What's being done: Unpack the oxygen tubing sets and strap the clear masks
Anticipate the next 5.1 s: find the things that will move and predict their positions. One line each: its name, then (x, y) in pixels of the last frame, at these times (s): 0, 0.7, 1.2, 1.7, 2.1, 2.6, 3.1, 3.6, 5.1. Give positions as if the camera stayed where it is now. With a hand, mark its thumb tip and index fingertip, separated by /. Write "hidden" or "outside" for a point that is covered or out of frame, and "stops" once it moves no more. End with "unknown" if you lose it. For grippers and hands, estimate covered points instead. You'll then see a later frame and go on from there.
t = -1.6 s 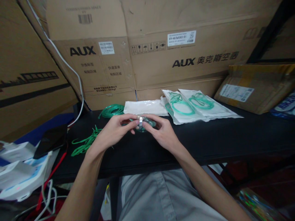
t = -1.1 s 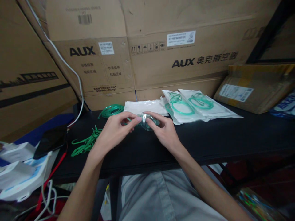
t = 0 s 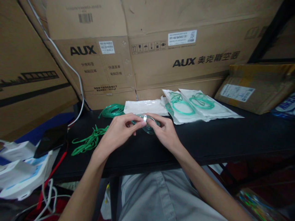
clear oxygen mask: (148, 124) (144, 127) (141, 125) (146, 123) (144, 126) (143, 129) (141, 131) (139, 133) (141, 119)
small metal nose clip: (145, 119) (140, 124) (134, 125) (136, 123) (135, 127) (133, 131) (123, 137) (114, 143) (112, 145)
left hand: (146, 124)/(144, 125) (144, 129)/(143, 120) (136, 129)/(137, 121) (137, 129)/(137, 120) (133, 133)/(136, 124) (131, 137)/(133, 129) (124, 149)/(122, 146) (116, 149)/(118, 138) (134, 119)/(135, 116)
right hand: (147, 120)/(142, 116) (144, 120)/(139, 121) (140, 126)/(139, 120) (141, 124)/(139, 118) (138, 127)/(137, 120) (137, 131)/(135, 124) (136, 133)/(134, 126) (135, 135)/(133, 127) (145, 119)/(141, 117)

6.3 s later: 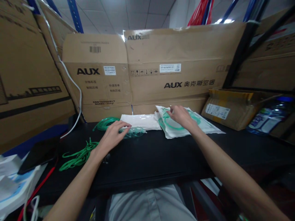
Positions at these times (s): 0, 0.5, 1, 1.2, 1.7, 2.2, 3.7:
white and clear pouch: (201, 123) (197, 121) (198, 103) (179, 100) (135, 104) (135, 107) (127, 106)
coiled green oxygen tubing: (195, 118) (197, 112) (198, 106) (180, 102) (140, 105) (138, 108) (174, 97)
clear oxygen mask: hidden hidden hidden hidden hidden (131, 102) (166, 88)
green elastic strap: hidden hidden hidden hidden hidden (128, 103) (158, 95)
left hand: (130, 127)/(131, 128) (143, 132)/(144, 133) (153, 130)/(155, 130) (160, 123)/(161, 120) (137, 107)/(137, 107) (129, 112)/(127, 113) (117, 110)/(118, 112)
right hand: (169, 111)/(171, 112) (184, 117)/(182, 117) (204, 88)/(203, 90) (187, 89)/(186, 90) (148, 113)/(144, 114) (160, 105)/(158, 108) (180, 97)/(182, 101)

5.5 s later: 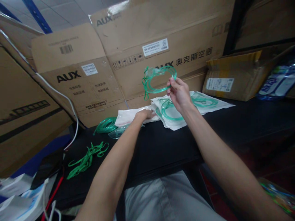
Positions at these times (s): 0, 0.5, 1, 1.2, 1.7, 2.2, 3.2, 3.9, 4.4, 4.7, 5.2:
white and clear pouch: (133, 115) (141, 114) (130, 117) stops
coiled green oxygen tubing: (161, 80) (157, 82) (140, 95) (139, 111) (151, 148) (151, 154) (151, 152) (153, 150) (154, 153) (152, 154) (149, 141)
clear oxygen mask: (153, 72) (148, 75) (124, 91) (115, 110) (131, 147) (136, 147) (120, 147) hidden hidden hidden hidden
green elastic strap: (146, 85) (142, 88) (115, 109) (113, 132) (123, 177) (131, 175) (112, 175) (111, 185) stops
left hand: (153, 117)/(151, 114) (140, 116)/(134, 110) unknown
right hand: (169, 77)/(171, 82) (165, 78)/(168, 83) (153, 90)/(153, 91) (153, 104)/(153, 106) (160, 138)/(159, 133) (144, 141)/(144, 143) (148, 142)/(145, 146) (155, 137)/(156, 132) (157, 138)/(156, 136) (155, 137)/(153, 134) (141, 125)/(144, 121)

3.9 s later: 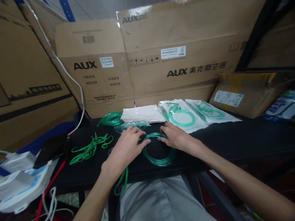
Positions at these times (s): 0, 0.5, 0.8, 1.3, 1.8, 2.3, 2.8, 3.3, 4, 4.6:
coiled green oxygen tubing: (159, 149) (159, 152) (158, 152) (159, 139) (155, 137) (158, 137) (155, 137) (111, 108) (114, 117) (112, 117)
green elastic strap: (123, 181) (123, 181) (123, 181) (123, 181) (123, 181) (123, 181) (123, 181) (123, 181) (123, 181) (127, 165)
left hand: (149, 140)/(146, 135) (151, 143)/(149, 143) (150, 143)/(147, 130) (151, 139)/(142, 135) (146, 131)/(144, 133) (149, 133)/(147, 135) (148, 130)/(149, 122) (103, 104)/(98, 92) (114, 121)/(113, 115) (129, 136)/(132, 137)
right hand: (160, 137)/(161, 133) (162, 138)/(161, 136) (161, 137)/(158, 134) (152, 123)/(155, 120) (154, 126)/(151, 129) (156, 125)/(150, 125) (154, 127)/(148, 126) (166, 110)/(160, 105) (152, 128)/(147, 128) unknown

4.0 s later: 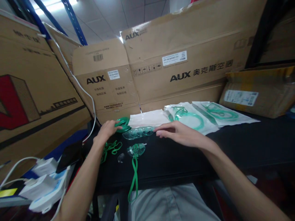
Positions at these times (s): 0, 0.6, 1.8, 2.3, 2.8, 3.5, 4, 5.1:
clear oxygen mask: (137, 150) (138, 149) (144, 135) (144, 137) (144, 137) (146, 134) (148, 133) (149, 131)
green elastic strap: (134, 177) (134, 171) (140, 149) (145, 140) (140, 142) (136, 146) (141, 149) (140, 169)
left hand: (122, 127)/(121, 122) (136, 142)/(139, 143) (146, 134)/(146, 136) (144, 145)/(144, 150) (144, 134)/(140, 140) (143, 134)/(142, 136) (146, 139)/(145, 140) (147, 137)/(145, 141)

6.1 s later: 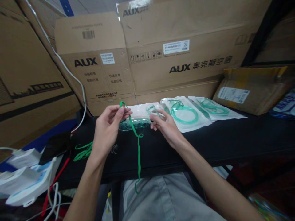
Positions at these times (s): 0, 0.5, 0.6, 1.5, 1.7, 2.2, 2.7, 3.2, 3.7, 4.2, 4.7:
clear oxygen mask: (155, 114) (149, 122) (150, 122) (152, 130) (152, 130) (156, 125) (156, 127) (150, 133) (146, 128) (148, 120) (147, 122)
green elastic strap: (138, 140) (137, 119) (137, 123) (145, 137) (145, 140) (137, 135) (96, 141) stops
left hand: (124, 108)/(125, 110) (126, 110)/(127, 112) (131, 115)/(132, 117) (151, 145)/(145, 135) (154, 145)/(149, 140) (136, 135)/(138, 137) (103, 131)/(97, 134) (145, 131)/(144, 130) (139, 124)/(144, 124) (139, 117)/(143, 121) (142, 119)/(146, 121)
right hand: (150, 115)/(152, 112) (147, 119)/(143, 121) (148, 118)/(143, 122) (148, 129)/(147, 134) (148, 128)/(147, 133) (150, 121)/(150, 126) (148, 122)/(151, 131) (144, 134)/(142, 132) (149, 123)/(142, 129) (146, 123)/(144, 115) (146, 123)/(144, 114)

